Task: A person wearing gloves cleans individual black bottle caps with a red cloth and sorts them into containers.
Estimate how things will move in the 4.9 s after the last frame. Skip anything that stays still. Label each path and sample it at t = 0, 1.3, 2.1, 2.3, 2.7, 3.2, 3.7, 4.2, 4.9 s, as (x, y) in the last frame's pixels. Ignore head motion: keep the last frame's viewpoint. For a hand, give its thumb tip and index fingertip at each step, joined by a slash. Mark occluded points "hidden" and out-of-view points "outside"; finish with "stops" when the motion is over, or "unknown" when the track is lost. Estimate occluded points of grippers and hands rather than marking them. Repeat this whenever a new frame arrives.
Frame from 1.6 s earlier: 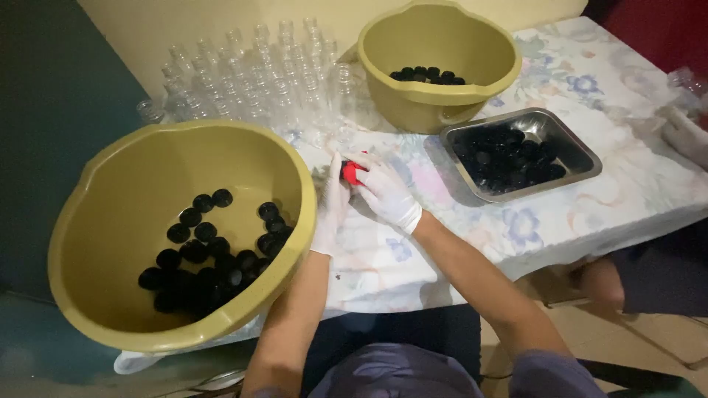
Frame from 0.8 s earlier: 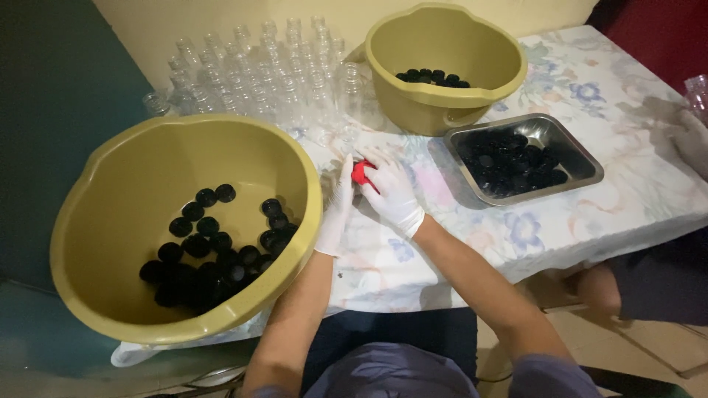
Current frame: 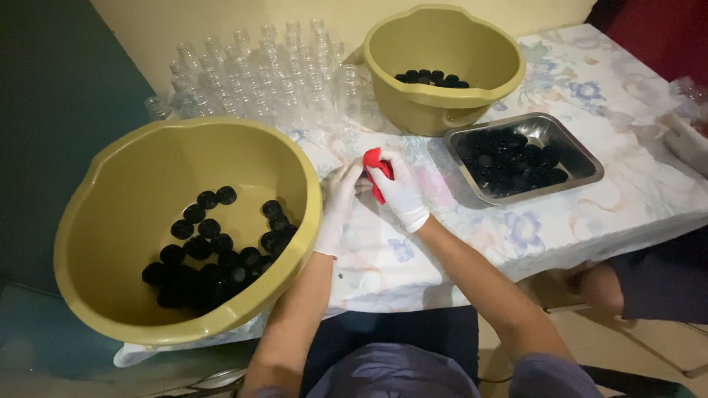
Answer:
left hand: (363, 160)/(365, 160) (376, 169)/(374, 155) (369, 160)/(369, 153) (372, 163)/(371, 158) (373, 165)/(376, 163) (373, 168)/(365, 151) (373, 179)/(367, 145) (361, 163)/(359, 152) (371, 168)/(373, 162)
right hand: (371, 167)/(374, 159) (374, 171)/(372, 146) (374, 170)/(377, 171) (378, 168)/(378, 161) (377, 170)/(375, 153) (375, 167)/(377, 151) (369, 166)/(369, 162) (383, 161)/(380, 145) (383, 162)/(383, 144)

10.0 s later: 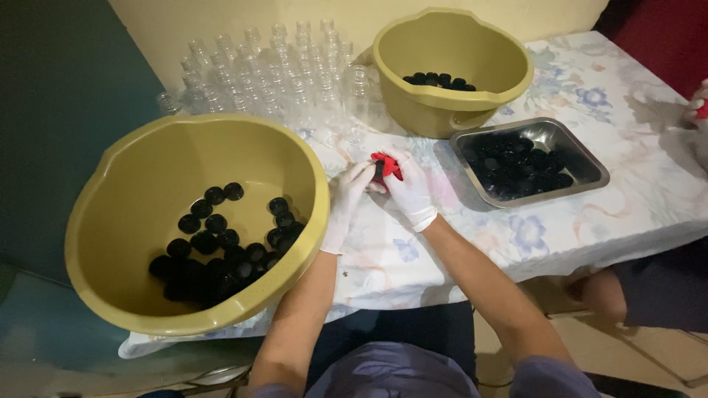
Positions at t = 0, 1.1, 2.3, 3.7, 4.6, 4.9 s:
red cloth: (388, 165) (387, 168) (384, 169) (384, 148) (382, 166) (381, 161)
black bottle cap: (378, 170) (377, 169) (379, 205) hidden hidden hidden
left hand: (379, 166)/(379, 161) (372, 162)/(371, 155) (374, 168)/(375, 164) (348, 156)/(348, 148) (372, 174)/(377, 171) (374, 174)/(377, 174)
right hand: (384, 166)/(381, 152) (383, 173)/(381, 151) (380, 171)/(380, 152) (376, 155)/(378, 129) (369, 162)/(366, 156) (372, 162)/(371, 167)

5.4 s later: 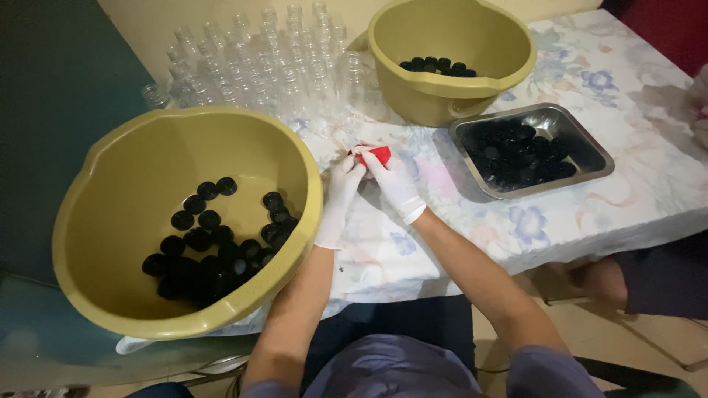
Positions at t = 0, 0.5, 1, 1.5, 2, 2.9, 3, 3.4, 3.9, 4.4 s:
red cloth: (375, 156) (380, 152) (376, 153) (376, 153) (379, 161) (382, 150) (380, 151) (367, 161) (362, 170) (372, 158)
black bottle cap: hidden hidden hidden hidden (366, 155) (358, 157) (358, 157) (351, 165) (346, 170) (358, 158)
left hand: (365, 159)/(369, 162) (374, 163)/(377, 166) (367, 162)/(369, 165) (371, 162)/(372, 163) (353, 154)/(358, 149) (347, 147)/(351, 142) (348, 146)/(354, 143) (345, 147)/(352, 149) (342, 148)/(353, 154) (358, 148)/(365, 147)
right hand: (355, 151)/(354, 161) (373, 144)/(371, 144) (364, 148)/(364, 155) (367, 144)/(366, 147) (362, 142)/(361, 149) (381, 134)/(384, 127) (376, 143)/(382, 132) (355, 163)/(355, 164) (341, 186)/(347, 155) (351, 163)/(358, 163)

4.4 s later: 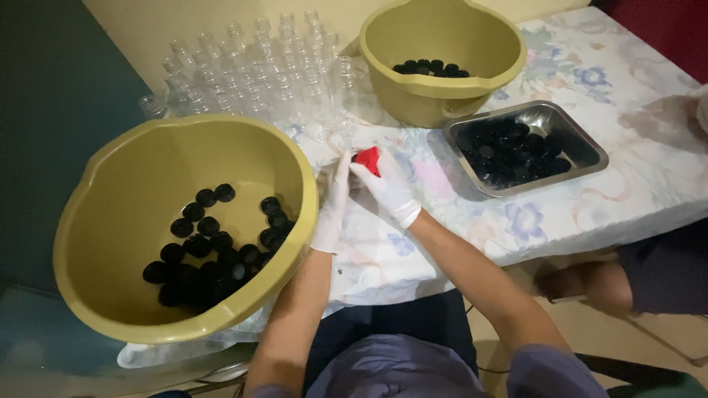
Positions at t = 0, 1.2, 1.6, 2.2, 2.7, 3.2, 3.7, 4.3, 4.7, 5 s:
red cloth: (367, 160) (371, 165) (381, 169) (380, 173) (378, 175) (378, 171) (377, 175) (373, 173) (375, 177) (375, 178)
black bottle cap: (354, 161) (358, 161) (369, 166) (370, 165) (368, 166) (362, 157) (365, 158) (362, 163) stops
left hand: (353, 152)/(360, 150) (358, 156)/(359, 151) (382, 174)/(370, 151) (373, 158)/(372, 153) (368, 155)/(368, 152) (373, 165)/(358, 147) (374, 162)/(364, 149) (356, 155)/(361, 160) stops
right hand: (347, 167)/(354, 166) (354, 157)/(353, 172) (372, 145)/(373, 171) (366, 145)/(363, 177) (361, 144)/(364, 175) (375, 142)/(373, 169) (372, 138)/(367, 162) (353, 157)/(350, 156) (357, 164)/(358, 156) (358, 171)/(356, 158)

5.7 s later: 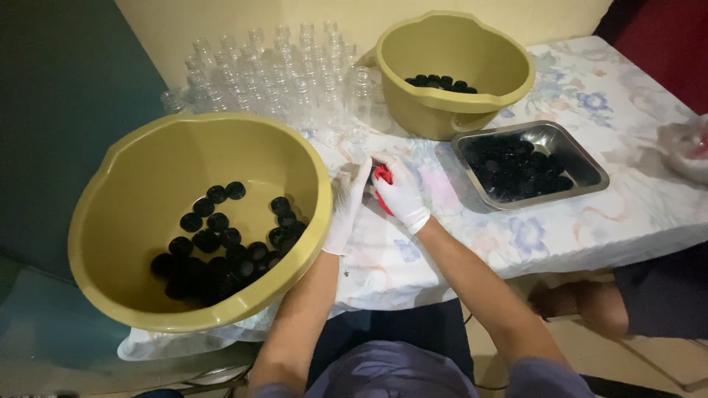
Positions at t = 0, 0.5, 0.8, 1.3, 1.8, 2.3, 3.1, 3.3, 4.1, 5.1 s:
left hand: (372, 148)/(363, 162) (373, 164)/(375, 162) (383, 165)/(377, 151) (372, 176)/(380, 155) (368, 161)/(365, 147) (378, 163)/(375, 154) (380, 166)/(379, 161) (378, 168)/(375, 159) (381, 173)/(381, 155) (376, 163)/(369, 153)
right hand: (365, 178)/(364, 161) (371, 171)/(369, 153) (372, 162)/(370, 158) (380, 162)/(378, 163) (383, 171)/(376, 153) (382, 170)/(375, 158) (379, 169)/(374, 162) (382, 172)/(379, 152) (378, 165)/(378, 152) (377, 169)/(376, 152)

